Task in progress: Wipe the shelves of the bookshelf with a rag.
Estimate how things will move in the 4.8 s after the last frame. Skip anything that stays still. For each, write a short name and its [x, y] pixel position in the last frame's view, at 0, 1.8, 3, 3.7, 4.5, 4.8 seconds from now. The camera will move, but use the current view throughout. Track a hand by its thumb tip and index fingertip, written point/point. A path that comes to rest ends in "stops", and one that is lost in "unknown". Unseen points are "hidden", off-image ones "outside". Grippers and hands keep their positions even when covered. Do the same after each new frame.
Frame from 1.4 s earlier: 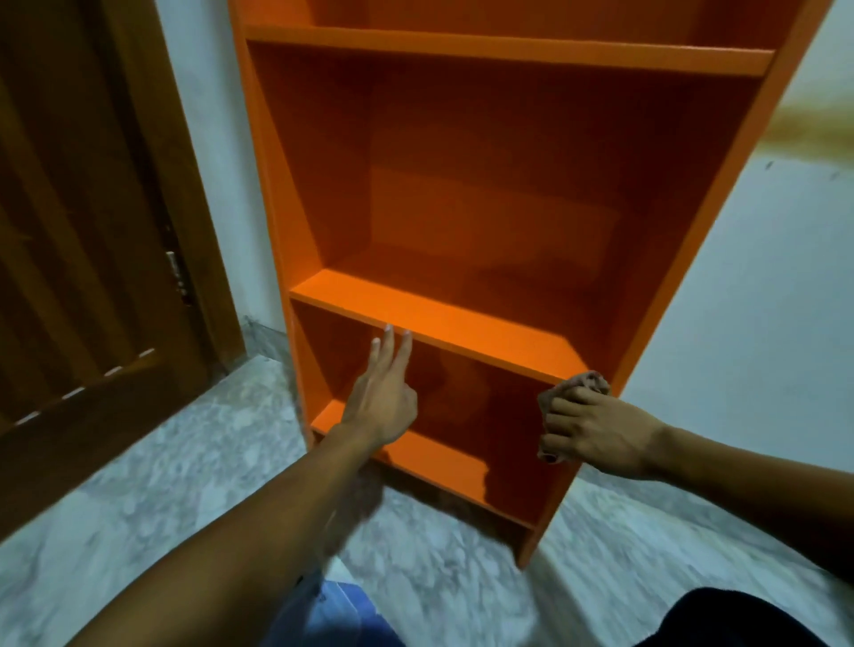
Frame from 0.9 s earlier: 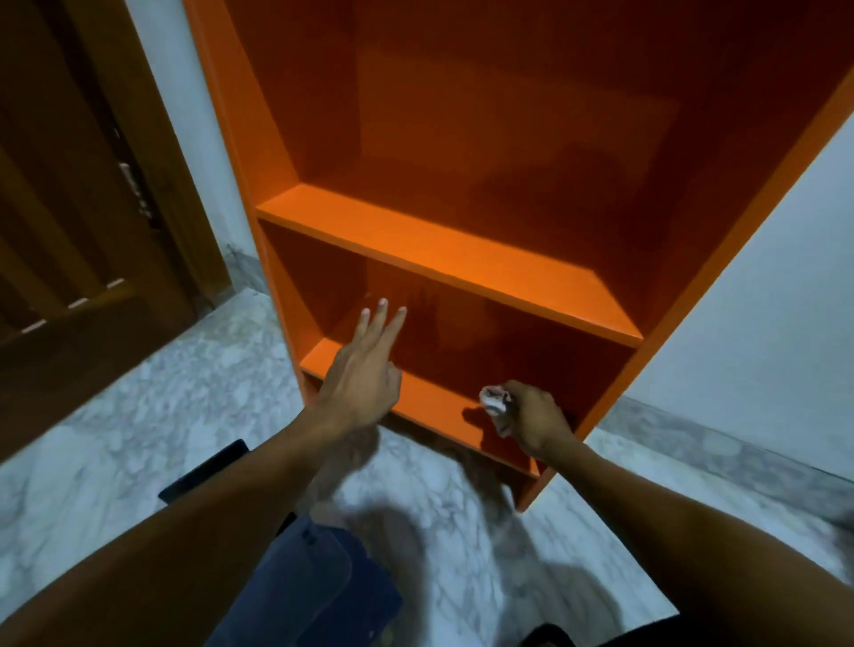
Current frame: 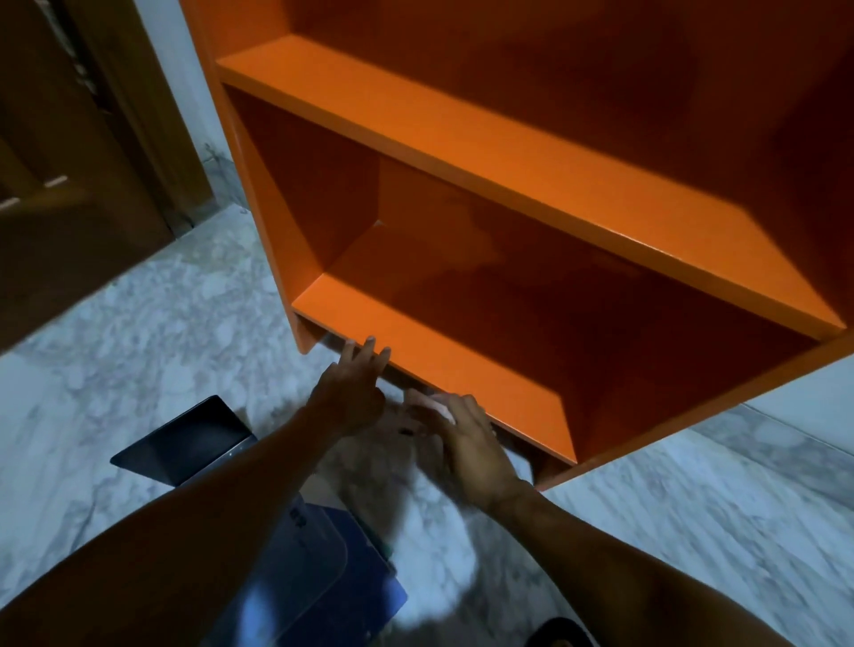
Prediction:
pale checked rag: [424, 407] [378, 312] [290, 308] [300, 308] [474, 405] [530, 442]
left hand: [370, 404]/[379, 364] [306, 317]/[312, 310] [263, 296]/[267, 271] [195, 373]/[212, 360] [349, 538]/[357, 472] [314, 575]/[297, 492]
right hand: [435, 439]/[415, 393] [375, 311]/[377, 295] [295, 318]/[282, 311] [321, 342]/[314, 334] [509, 447]/[479, 417] [557, 495]/[535, 440]

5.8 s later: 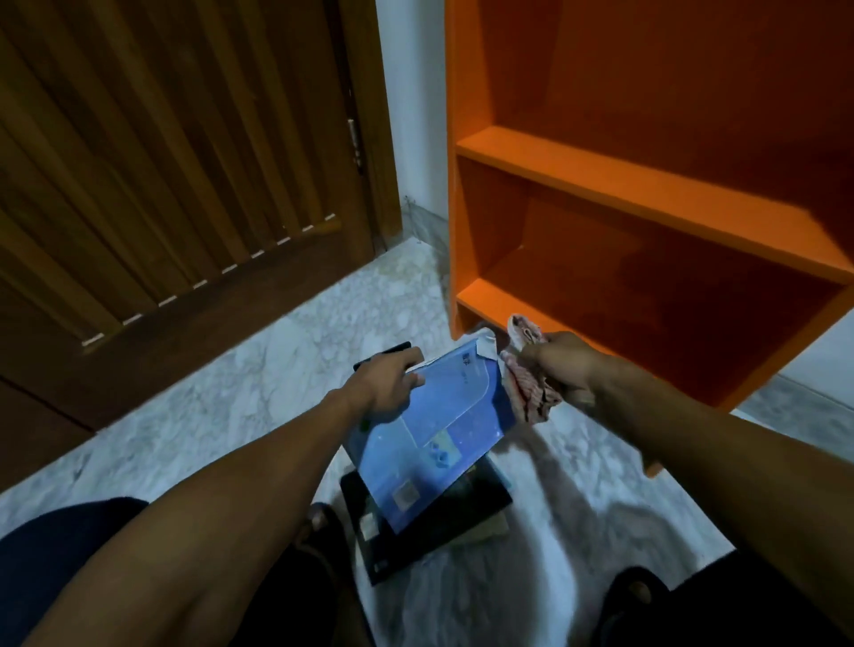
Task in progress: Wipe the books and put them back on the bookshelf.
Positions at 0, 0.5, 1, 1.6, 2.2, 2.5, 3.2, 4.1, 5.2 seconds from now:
pale checked rag: [527, 374] [550, 237] [528, 201] [491, 379] [498, 205] [432, 349] [485, 223] [511, 378] [565, 314]
blue math textbook: [434, 430] [433, 296] [459, 301] [463, 257] [500, 301] [456, 250] [517, 350] [428, 273] [459, 306]
left hand: [423, 376]/[421, 377] [395, 224]/[400, 239] [407, 229]/[419, 240] [387, 220]/[400, 233] [446, 230]/[456, 249] [386, 224]/[396, 233] [457, 276]/[465, 284] [365, 239]/[373, 245] [425, 256]/[422, 236]
right hand: [520, 364]/[517, 362] [550, 227]/[541, 239] [547, 225]/[537, 179] [506, 358]/[481, 357] [489, 231]/[508, 181] [457, 359]/[428, 340] [468, 237]/[467, 206] [484, 314]/[483, 325] [563, 249]/[553, 277]

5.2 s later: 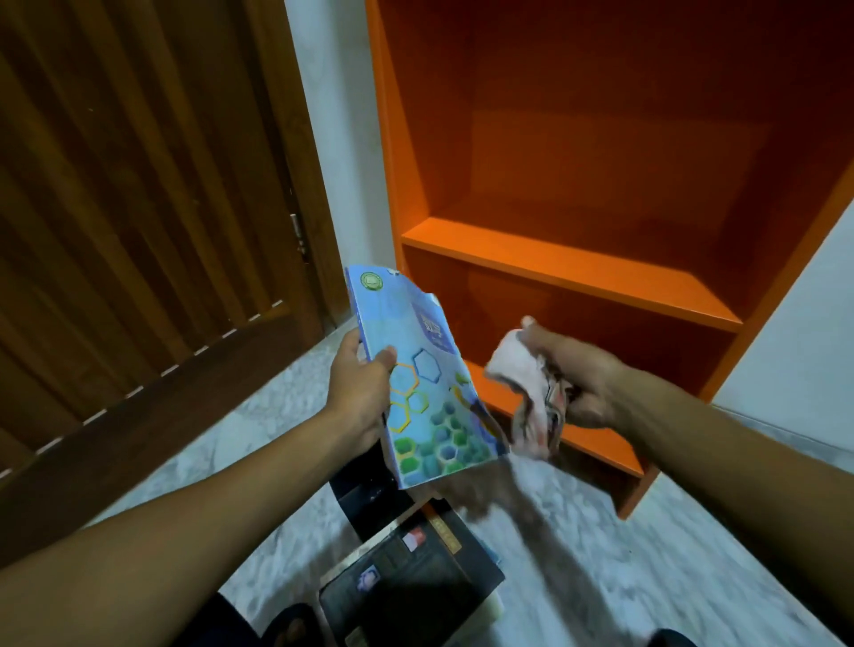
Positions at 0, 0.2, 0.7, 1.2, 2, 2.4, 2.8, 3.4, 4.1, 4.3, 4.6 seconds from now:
pale checked rag: [528, 387] [546, 333] [477, 319] [439, 462] [446, 341] [417, 446] [494, 467] [521, 347] [546, 208] [546, 202] [529, 198]
blue math textbook: [420, 380] [433, 372] [446, 365] [384, 364] [478, 390] [408, 358] [400, 347] [436, 234] [486, 65] [485, 68] [462, 94]
left hand: [391, 346]/[385, 327] [388, 346]/[392, 322] [398, 322]/[409, 301] [341, 328]/[354, 313] [435, 331]/[455, 332] [360, 328]/[379, 316] [360, 315]/[376, 296] [353, 300]/[365, 276] [408, 176]/[413, 169] [429, 162]/[431, 157] [429, 180]/[434, 176]
right hand: [516, 328]/[512, 354] [559, 313]/[550, 308] [501, 353]/[477, 312] [466, 465]/[446, 467] [464, 377]/[428, 328] [427, 442]/[405, 438] [458, 408]/[471, 409] [508, 287]/[496, 266] [535, 140]/[559, 118] [533, 139]/[533, 148] [518, 141]/[515, 149]

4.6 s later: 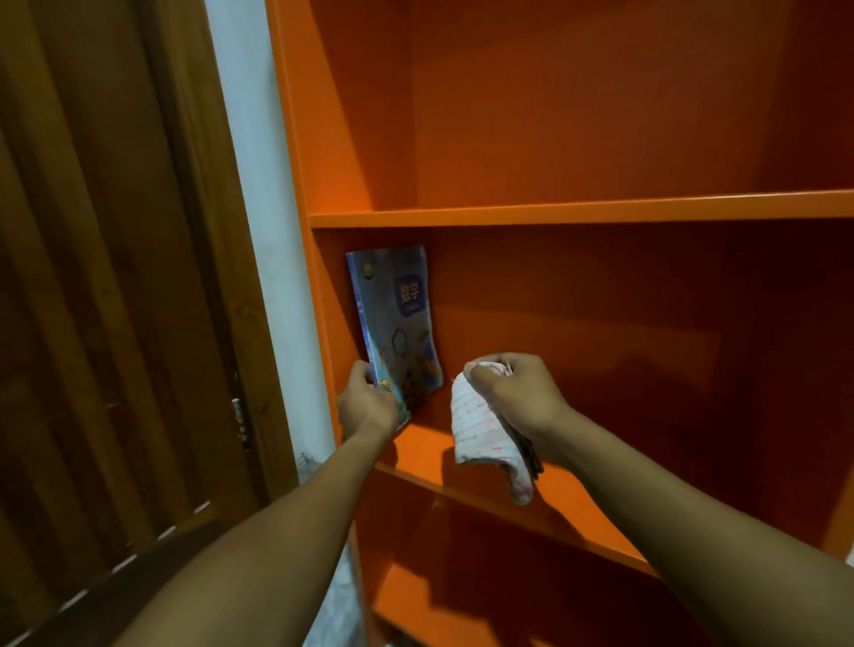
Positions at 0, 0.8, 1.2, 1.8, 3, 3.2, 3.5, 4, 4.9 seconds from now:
pale checked rag: [486, 430] [474, 499] outside outside outside outside outside [525, 605] outside
blue math textbook: [398, 331] [401, 350] stops
left hand: [376, 386]/[380, 384] [360, 442]/[363, 430] outside outside outside outside outside outside/[297, 646] [210, 643]/[253, 637]
right hand: [466, 366]/[463, 373] [453, 420]/[456, 438] outside outside outside outside outside [541, 561]/[519, 559] outside

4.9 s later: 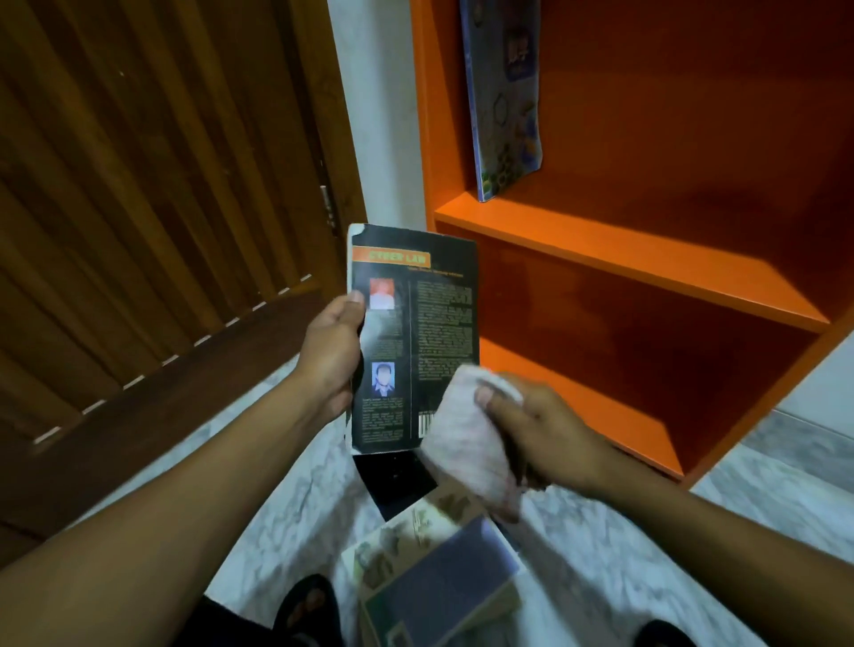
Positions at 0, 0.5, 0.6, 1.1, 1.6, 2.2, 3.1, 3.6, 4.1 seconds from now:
pale checked rag: [470, 438] [541, 284] [504, 310] [448, 479] [529, 427] [541, 491] [556, 259] [471, 371] [561, 243]
black Cyber Law book: [412, 337] [506, 403] [493, 377] [382, 313] [420, 315] [420, 334] [495, 371] [394, 323] [492, 386]
left hand: [360, 292]/[384, 301] [474, 328]/[494, 342] [455, 317]/[477, 324] [325, 277]/[346, 278] [352, 278]/[380, 284] [449, 356]/[426, 320] [450, 311]/[460, 274] [347, 294]/[360, 279] [458, 315]/[477, 295]
right hand: [481, 386]/[477, 405] [503, 301]/[491, 261] [474, 340]/[461, 300] [455, 412]/[438, 424] [525, 354]/[505, 356] [445, 411]/[447, 399] [533, 260]/[520, 236] [480, 364]/[459, 366] [568, 235]/[546, 227]

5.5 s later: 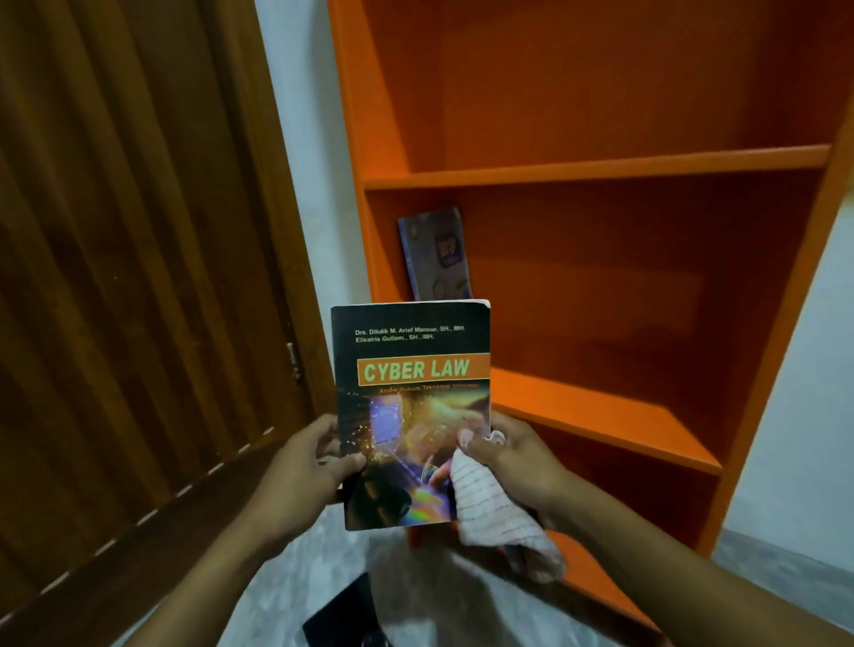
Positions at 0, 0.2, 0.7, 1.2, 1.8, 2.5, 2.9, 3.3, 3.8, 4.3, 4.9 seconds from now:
pale checked rag: [496, 507] [492, 418] [526, 376] [523, 390] [512, 560] [515, 637] [494, 601] [513, 506] [504, 445] [424, 601] [500, 417]
black Cyber Law book: [412, 414] [427, 343] [459, 282] [451, 283] [449, 292] stops
pale green and purple book: outside outside outside outside outside outside outside [393, 545] [427, 554] [382, 517] [444, 582]
left hand: [359, 454]/[364, 429] [379, 386]/[383, 367] [436, 320]/[437, 314] [432, 321]/[425, 319] [385, 542]/[387, 550] outside [384, 596]/[388, 597] [332, 494]/[343, 492] [358, 496]/[372, 488] [314, 482]/[330, 473] [395, 511]/[411, 511]
right hand: [464, 435]/[448, 425] [478, 350]/[489, 339] [521, 312]/[534, 296] [517, 330]/[523, 318] [482, 507]/[488, 499] [474, 577]/[483, 561] [492, 571]/[483, 569] [528, 469]/[512, 483] [503, 495]/[469, 430] outside/[406, 616] [514, 390]/[499, 388]

